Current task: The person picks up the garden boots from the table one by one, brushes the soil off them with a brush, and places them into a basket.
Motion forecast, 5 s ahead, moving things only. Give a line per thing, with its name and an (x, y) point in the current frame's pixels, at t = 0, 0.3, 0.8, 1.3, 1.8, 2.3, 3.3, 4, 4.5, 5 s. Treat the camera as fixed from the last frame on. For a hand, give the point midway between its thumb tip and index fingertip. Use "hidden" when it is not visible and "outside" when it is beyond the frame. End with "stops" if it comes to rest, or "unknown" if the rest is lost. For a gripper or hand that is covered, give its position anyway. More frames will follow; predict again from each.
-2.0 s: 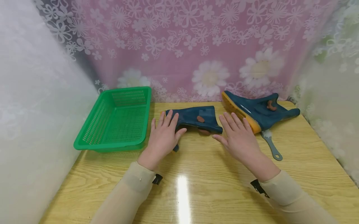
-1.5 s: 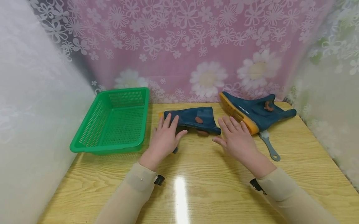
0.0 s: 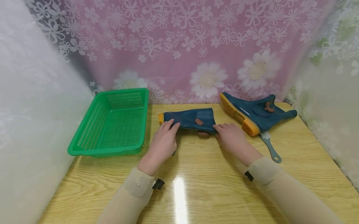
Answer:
blue rubber boot with yellow sole: (183, 120) (184, 122) (191, 126) stops
brown clump of soil: (199, 121) (201, 123) (209, 128) (209, 131) stops
brown clump of soil: (203, 134) (205, 135) (213, 140) (213, 146) stops
left hand: (181, 129) (180, 130) (186, 136) (193, 136) (198, 140) unknown
right hand: (219, 130) (223, 130) (231, 135) (231, 141) (228, 145) (227, 144) (272, 142) (278, 145) unknown

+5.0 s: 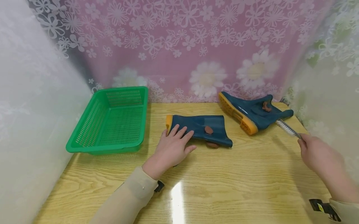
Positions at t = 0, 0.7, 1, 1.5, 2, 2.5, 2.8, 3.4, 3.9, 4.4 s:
grey scrubbing brush: hidden (243, 123) (230, 124) (221, 130) (221, 133) (226, 130) (229, 129) (238, 125) (224, 128) (230, 131)
brown clump of soil: (209, 129) (209, 129) (209, 129) (209, 131) (210, 132) (211, 132) (212, 132) (216, 127) (203, 128) (208, 129)

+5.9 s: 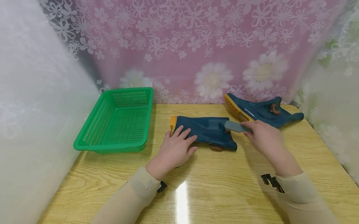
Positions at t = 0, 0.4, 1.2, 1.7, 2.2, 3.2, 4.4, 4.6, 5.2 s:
grey scrubbing brush: (245, 129) (256, 134) (241, 130) (251, 137) (273, 146) (278, 144) (285, 141) (285, 142) (288, 142)
brown clump of soil: (227, 130) (234, 133) (235, 133) (234, 132) (239, 141) (249, 145) (265, 151) stops
right hand: (246, 129) (257, 134) (242, 130) (253, 138) (273, 147) (280, 146) (288, 142) (287, 143) (290, 143)

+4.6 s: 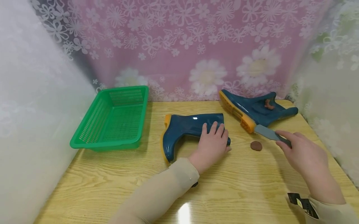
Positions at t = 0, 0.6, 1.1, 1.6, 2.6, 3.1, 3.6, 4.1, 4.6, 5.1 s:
blue rubber boot with yellow sole: (188, 126) (189, 126) (188, 125) (185, 124) (171, 118) (164, 127) (158, 125) (157, 125) (158, 125) (168, 125)
grey scrubbing brush: (277, 137) (280, 137) (279, 137) (280, 137) (274, 136) (258, 126) (227, 115) (207, 112) (199, 111) (199, 109)
brown clump of soil: hidden hidden hidden hidden (192, 116) (174, 113) (163, 110) (161, 110) (160, 109) (167, 109)
left hand: (232, 139) (231, 138) (230, 138) (231, 126) (203, 100) (180, 94) (163, 89) (158, 90) (153, 89) (156, 89)
right hand: (279, 138) (282, 138) (282, 138) (281, 138) (275, 137) (260, 126) (229, 115) (209, 111) (201, 111) (201, 109)

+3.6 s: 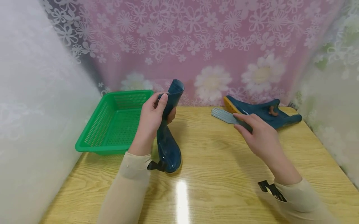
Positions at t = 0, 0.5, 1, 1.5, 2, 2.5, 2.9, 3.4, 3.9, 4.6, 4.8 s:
blue rubber boot with yellow sole: (165, 129) (164, 129) (165, 129) (175, 130) (191, 128) (188, 128) (180, 128) stops
grey scrubbing brush: (236, 121) (216, 117) (208, 116) (208, 115) (213, 111) (213, 111) (209, 113) (205, 116) stops
brown clump of soil: (172, 114) (170, 115) (169, 113) (176, 114) (185, 112) (181, 114) (170, 116) (170, 116) (169, 116) (171, 120) (173, 120)
left hand: (172, 94) (168, 95) (163, 94) (165, 94) (172, 96) (172, 98) (164, 100) (165, 106) (161, 108) (164, 118) (166, 119)
right hand: (237, 121) (218, 117) (211, 116) (211, 114) (216, 111) (216, 112) (212, 114) (208, 115) stops

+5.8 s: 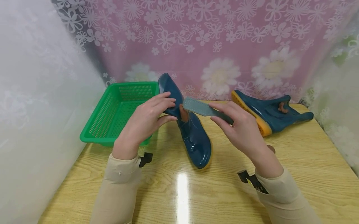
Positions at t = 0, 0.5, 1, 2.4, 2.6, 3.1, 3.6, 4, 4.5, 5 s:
grey scrubbing brush: (211, 111) (208, 113) (213, 111) (214, 111) (215, 111) (219, 109) (212, 112) stops
brown clump of soil: (184, 113) (185, 116) (187, 113) (189, 114) (190, 113) (192, 111) (191, 116) stops
right hand: (215, 112) (212, 114) (216, 112) (217, 113) (219, 112) (223, 110) (215, 114) stops

